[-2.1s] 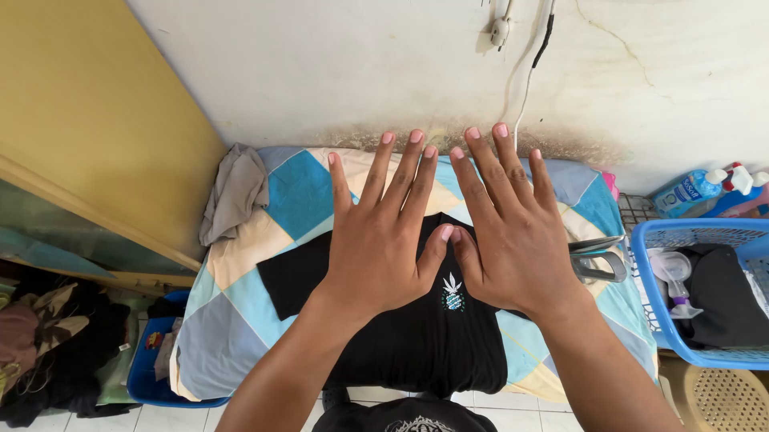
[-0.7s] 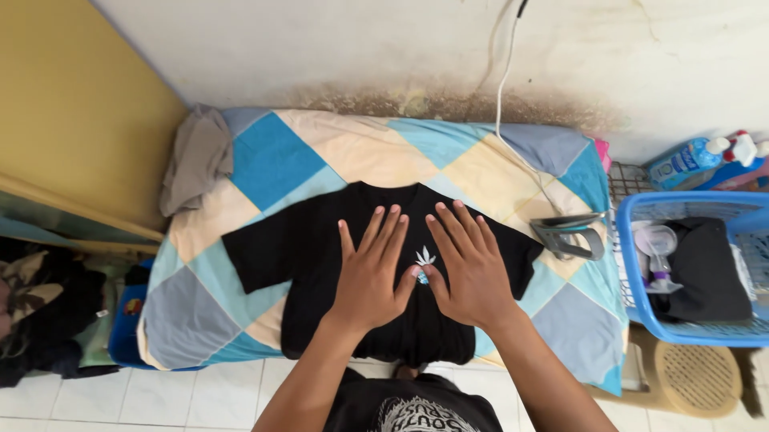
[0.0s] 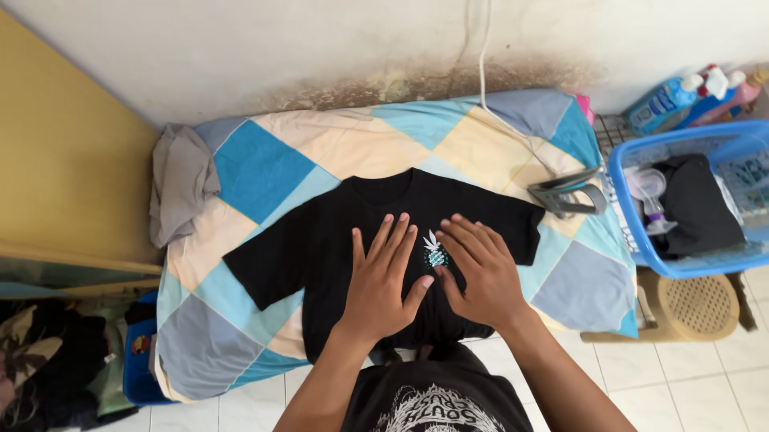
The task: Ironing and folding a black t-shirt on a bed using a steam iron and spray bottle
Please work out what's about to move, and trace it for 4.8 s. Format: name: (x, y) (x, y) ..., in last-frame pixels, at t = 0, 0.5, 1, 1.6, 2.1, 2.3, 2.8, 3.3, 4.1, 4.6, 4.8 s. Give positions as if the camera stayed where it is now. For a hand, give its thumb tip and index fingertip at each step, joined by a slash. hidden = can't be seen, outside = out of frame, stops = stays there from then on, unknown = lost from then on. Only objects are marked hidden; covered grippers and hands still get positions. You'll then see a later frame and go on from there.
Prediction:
clear spray bottle with purple nozzle: (650, 198) (650, 198) (650, 198) (648, 198) (711, 195) (737, 200) (560, 290) (426, 322) (563, 287) (574, 280) (574, 280)
grey corded steam iron: (568, 193) (568, 193) (568, 193) (568, 193) (568, 193) (568, 193) (568, 193) (568, 193) (568, 193) (563, 196) (537, 167)
left hand: (433, 276)/(416, 228) (526, 268)/(514, 231) (671, 222)/(658, 204) (651, 210)/(643, 205) (692, 217)/(683, 216) (691, 226)/(682, 222) (562, 319)/(574, 283) (438, 358)/(407, 348) (401, 336)/(396, 316) (289, 298)/(259, 304) (262, 302)/(255, 323)
right hand: (435, 265)/(435, 234) (550, 240)/(556, 256) (662, 218)/(668, 212) (655, 221)/(659, 222) (735, 176)/(739, 181) outside (574, 240)/(564, 235) (390, 297)/(383, 291) (538, 296)/(525, 261) (566, 207)/(585, 203) (536, 175)/(554, 178)

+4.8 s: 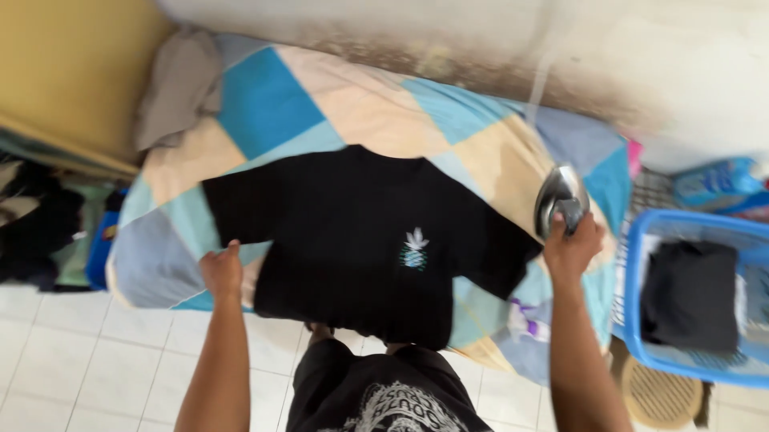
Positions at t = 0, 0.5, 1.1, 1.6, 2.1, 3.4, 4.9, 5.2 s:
grey corded steam iron: (561, 204) (328, 184) (247, 176) (274, 178) (251, 176) (334, 176) (364, 106) (568, 214)
left hand: (237, 239)/(225, 255) (234, 233)/(237, 248) (219, 242)/(223, 248) (220, 247)/(224, 251) (212, 244)/(218, 249) (221, 248)/(223, 256) (221, 238)/(222, 248) (231, 224)/(227, 240)
right hand: (557, 212)/(575, 222) (295, 193)/(316, 182) (215, 184)/(228, 171) (237, 185)/(264, 178) (212, 180)/(237, 174) (304, 168)/(332, 170) (329, 135)/(350, 131) (565, 200)/(600, 202)

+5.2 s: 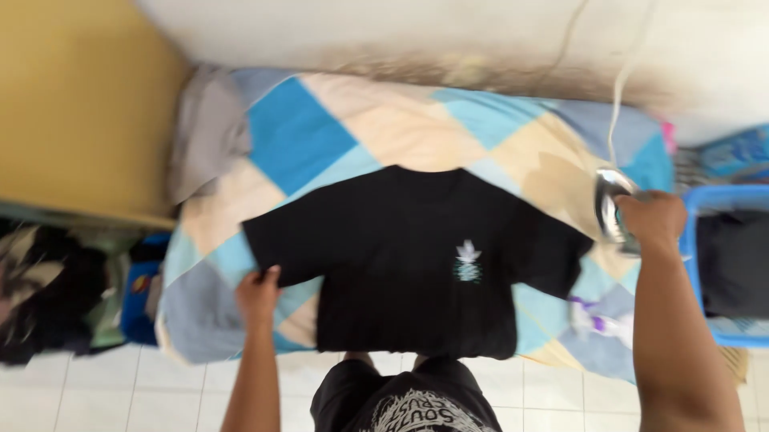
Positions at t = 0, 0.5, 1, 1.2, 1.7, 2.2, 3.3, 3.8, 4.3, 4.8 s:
black printed t-shirt: (421, 264) (421, 264) (420, 265) (417, 264) (434, 283) (464, 374) outside (575, 377) (461, 415) outside
grey corded steam iron: (619, 210) (684, 232) (678, 208) (654, 218) (641, 224) stops
left hand: (276, 266)/(273, 283) (332, 286)/(323, 306) (346, 340)/(328, 342) (344, 346)/(330, 340) (375, 350)/(358, 334) outside/(341, 425) outside (403, 385)/(413, 362) outside outside
right hand: (616, 197)/(650, 193) (706, 242)/(702, 253) (697, 221)/(688, 227) (674, 231)/(672, 236) (518, 286)/(514, 287) (437, 419)/(446, 396) outside outside outside outside

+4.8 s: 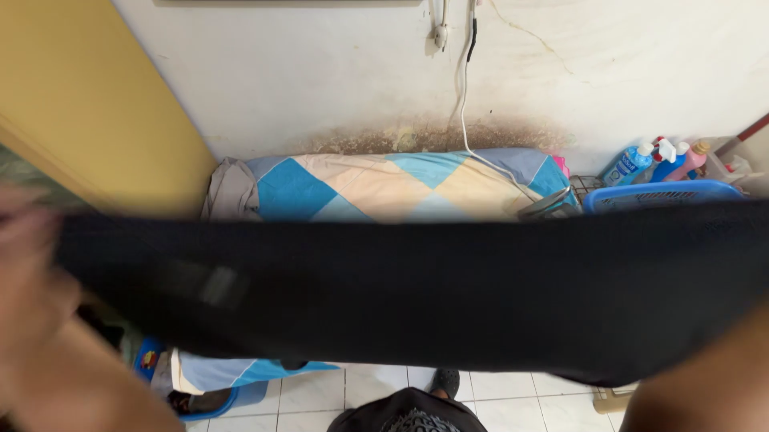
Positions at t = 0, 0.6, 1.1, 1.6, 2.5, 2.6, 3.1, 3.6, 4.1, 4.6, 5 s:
black printed t-shirt: (396, 294) (402, 288) (396, 253) (396, 236) (373, 134) (403, 197) (387, 241) (391, 259) stops
left hand: (49, 260)/(48, 236) (124, 223)/(127, 217) (173, 159)/(162, 160) (224, 131)/(224, 133) (86, 117)/(115, 113) (179, 222)/(188, 225) (297, 327)/(289, 321) (290, 375)/(293, 366) (289, 384)/(280, 381) (346, 283)/(345, 287) (395, 235)/(394, 233)
right hand: (719, 169)/(722, 157) (691, 216)/(681, 223) (627, 150)/(627, 159) (561, 114)/(558, 119) unknown

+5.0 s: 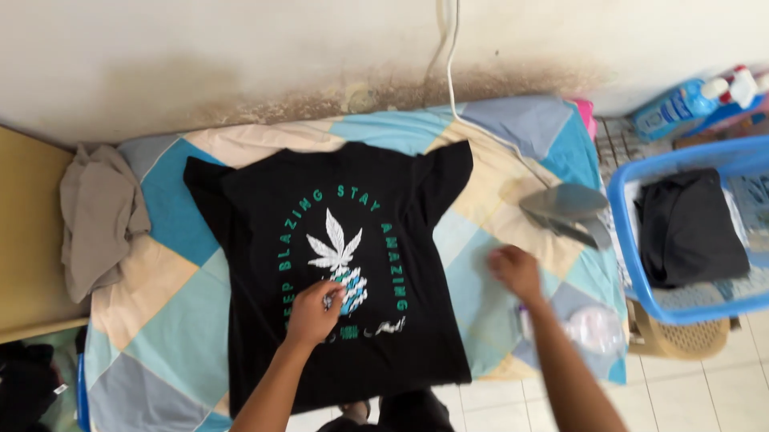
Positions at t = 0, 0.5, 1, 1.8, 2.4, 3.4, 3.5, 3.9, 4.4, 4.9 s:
black printed t-shirt: (340, 276) (341, 265) (337, 271) (341, 256) (336, 269) (268, 266) (259, 267) (244, 261) (284, 264) (264, 267)
left hand: (345, 292)/(343, 290) (400, 200)/(398, 172) (405, 191)/(398, 174) (491, 177)/(501, 162) (211, 238)/(190, 245) (153, 250)/(152, 248) (156, 254)/(152, 253) (150, 260)/(146, 260) (157, 255)/(152, 257) (173, 218)/(146, 201)
right hand: (495, 254)/(492, 255) (485, 175)/(483, 178) (498, 223)/(498, 224) (488, 224)/(505, 211) (382, 216)/(388, 180) (170, 185)/(170, 176) (146, 186)/(147, 181) (133, 200)/(117, 181) (246, 155)/(243, 158) (267, 198)/(253, 175)

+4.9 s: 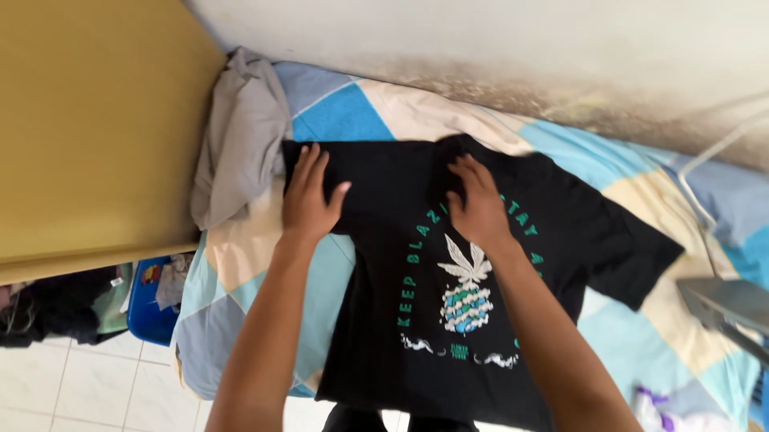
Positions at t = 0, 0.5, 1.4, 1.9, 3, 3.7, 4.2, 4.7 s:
black printed t-shirt: (466, 288) (473, 302) (474, 313) (499, 345) stops
clear spray bottle with purple nozzle: (679, 425) (679, 425) (679, 425) (695, 429) (607, 408) outside outside outside
left hand: (346, 181)/(326, 152) (355, 357)/(335, 358) (317, 410)/(312, 414) (332, 380)/(318, 373) outside outside outside outside
right hand: (451, 194)/(452, 164) (553, 384)/(563, 385) outside outside/(686, 411) (639, 392)/(635, 404) (529, 425)/(542, 419) outside (741, 425)/outside

